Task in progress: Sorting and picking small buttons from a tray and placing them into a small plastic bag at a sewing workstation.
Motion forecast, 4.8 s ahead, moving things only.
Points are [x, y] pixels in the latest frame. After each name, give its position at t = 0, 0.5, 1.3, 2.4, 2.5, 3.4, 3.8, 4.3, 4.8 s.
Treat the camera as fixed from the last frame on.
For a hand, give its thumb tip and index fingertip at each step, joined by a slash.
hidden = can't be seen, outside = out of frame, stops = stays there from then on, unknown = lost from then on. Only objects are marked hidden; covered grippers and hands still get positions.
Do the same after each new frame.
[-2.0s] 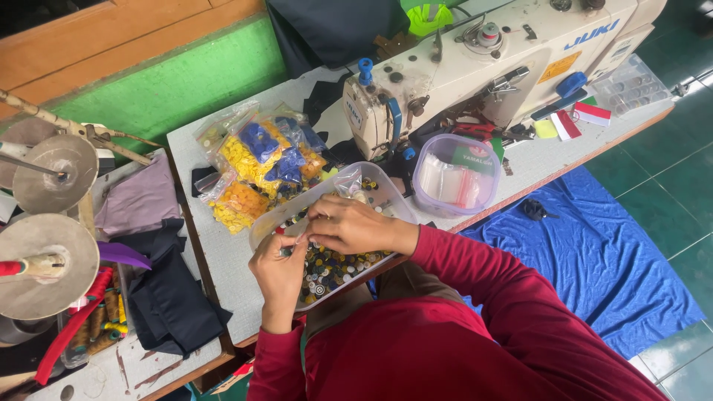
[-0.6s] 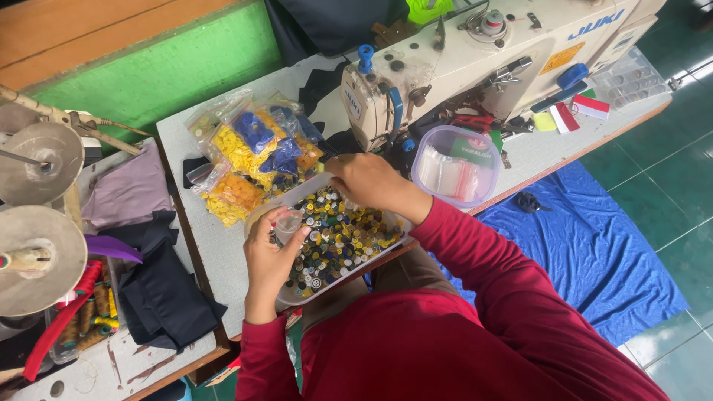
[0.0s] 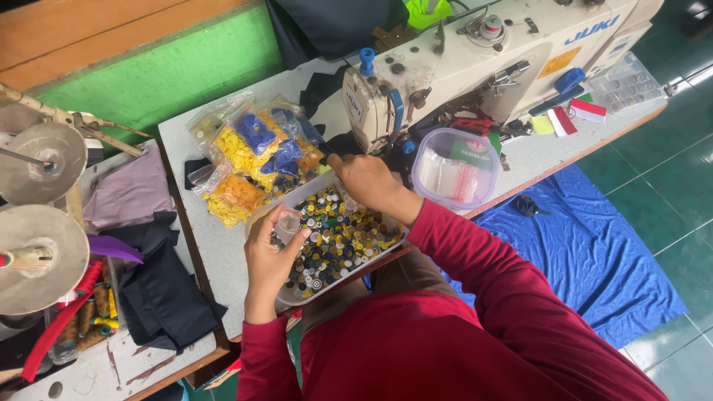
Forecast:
small clear zip bag: [287, 226] [291, 228] [285, 225] [273, 221] stops
left hand: [311, 232]/[284, 205] [313, 236]/[288, 209] [307, 229]/[284, 210] [293, 224]/[265, 204] stops
right hand: [345, 171]/[336, 162] [342, 177]/[349, 185] [342, 180]/[350, 190] [321, 232]/[317, 232] [326, 250]/[319, 251] [330, 255]/[328, 255] [319, 243]/[319, 245] [329, 253]/[333, 254] [332, 221]/[324, 222]

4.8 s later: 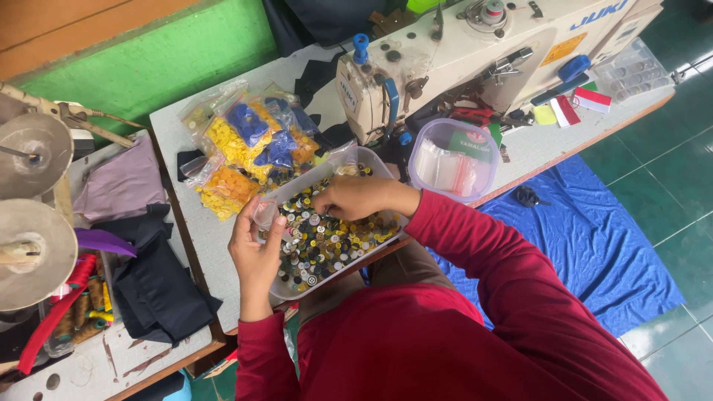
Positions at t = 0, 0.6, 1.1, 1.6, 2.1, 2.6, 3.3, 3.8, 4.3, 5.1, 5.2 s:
small clear zip bag: [265, 214] [266, 214] [269, 215] [281, 227] [274, 218] [273, 219] [275, 221] [268, 217] stops
left hand: [283, 218]/[256, 198] [285, 218]/[260, 197] [288, 219]/[260, 198] [306, 229]/[280, 211] [292, 218]/[267, 198] [295, 222]/[266, 201] [297, 222]/[270, 200] [287, 217]/[263, 199] [286, 217]/[261, 198] [287, 218]/[262, 199] [291, 218]/[265, 198]
right hand: [328, 215]/[320, 216] [345, 204]/[348, 211] [337, 192]/[339, 195] [285, 218]/[277, 222] [311, 193]/[309, 198] [322, 194]/[326, 195] [327, 194]/[329, 198] [317, 197]/[301, 199] [349, 208]/[346, 211] [313, 193]/[318, 195] [301, 190]/[302, 191]

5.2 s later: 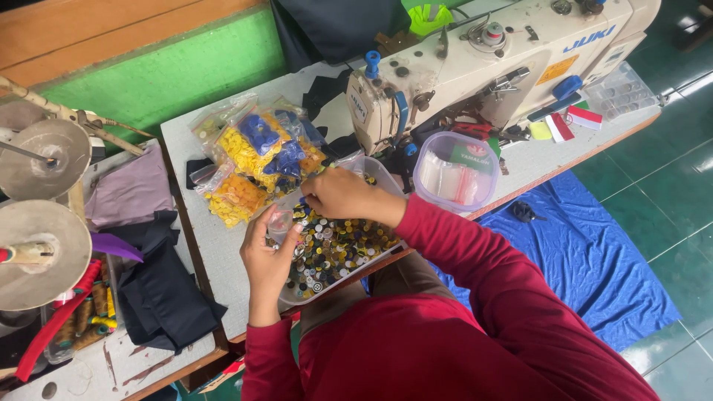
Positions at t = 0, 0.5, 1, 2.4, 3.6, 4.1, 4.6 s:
left hand: [301, 224]/[276, 204] [288, 222]/[266, 206] [290, 222]/[268, 205] [301, 227]/[267, 209] [304, 227]/[277, 205] [303, 227]/[276, 206] [287, 226]/[258, 208]
right hand: [309, 198]/[310, 199] [320, 209]/[313, 206] [327, 204]/[321, 203] [318, 220]/[319, 219] [340, 208]/[336, 211] [310, 223]/[313, 219] [315, 216]/[304, 213]

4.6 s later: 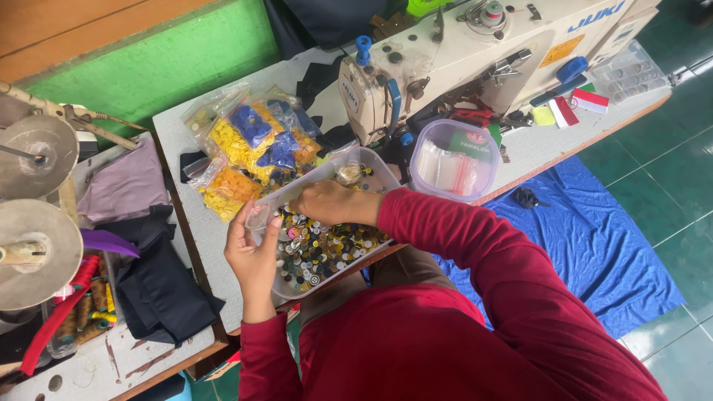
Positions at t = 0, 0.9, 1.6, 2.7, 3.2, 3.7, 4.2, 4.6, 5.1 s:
small clear zip bag: [260, 217] [266, 219] [252, 222] [264, 218] [263, 219] [265, 219] [264, 220] [272, 220] [283, 223]
left hand: [281, 220]/[251, 202] [289, 220]/[261, 202] [269, 222]/[244, 206] [287, 218]/[262, 200] [285, 219]/[259, 200] [286, 219]/[259, 201] [285, 218]/[258, 201] [294, 219]/[266, 198] [305, 224]/[281, 203]
right hand: [312, 208]/[301, 206] [279, 198]/[258, 207] [274, 235]/[282, 233] [324, 207]/[324, 215] [337, 201]/[333, 206] [332, 213]/[324, 214] [356, 224]/[353, 219] [327, 208]/[324, 208] [294, 205]/[292, 207]

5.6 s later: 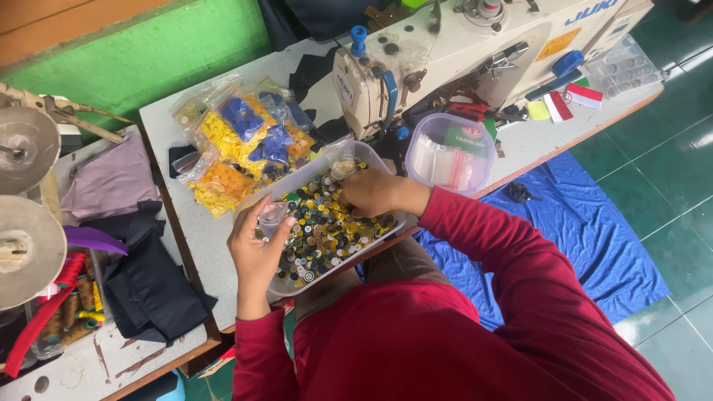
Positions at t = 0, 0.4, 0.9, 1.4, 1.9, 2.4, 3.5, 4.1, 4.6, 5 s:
right hand: [351, 212]/[354, 207] [341, 219]/[342, 223] [335, 212]/[336, 217] [354, 196]/[356, 201] [307, 193]/[309, 197] [295, 204]/[293, 209] [333, 214]/[330, 220] [330, 212]/[334, 216] [282, 214]/[282, 216] [321, 194]/[321, 196]

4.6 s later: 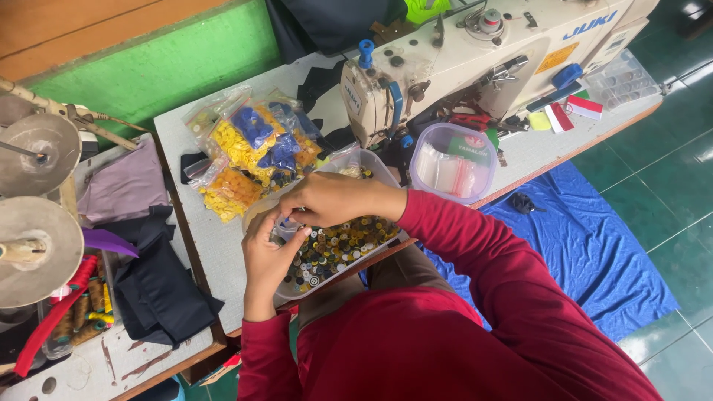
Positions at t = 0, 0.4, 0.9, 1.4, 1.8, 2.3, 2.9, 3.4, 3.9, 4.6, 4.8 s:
small clear zip bag: [286, 227] [280, 221] [268, 219] [265, 218] [262, 219] [264, 218] [266, 218] [268, 218] [270, 218] [281, 221] [281, 219]
left hand: [312, 229]/[287, 204] [300, 222]/[276, 199] [290, 218]/[264, 200] [286, 217]/[260, 198] [283, 218]/[258, 200] [286, 218]/[260, 200] [287, 218]/[260, 200] [289, 217]/[263, 198] [292, 218]/[265, 198] [304, 223]/[278, 201] [303, 222]/[278, 198]
right hand: [289, 219]/[288, 221] [326, 200]/[326, 203] [322, 202]/[324, 207] [355, 234]/[351, 226] [330, 213]/[324, 216] [345, 215]/[344, 220] [336, 213]/[338, 215] [335, 213]/[331, 218] [346, 217]/[346, 223] [309, 206]/[306, 211] [367, 220]/[367, 228]

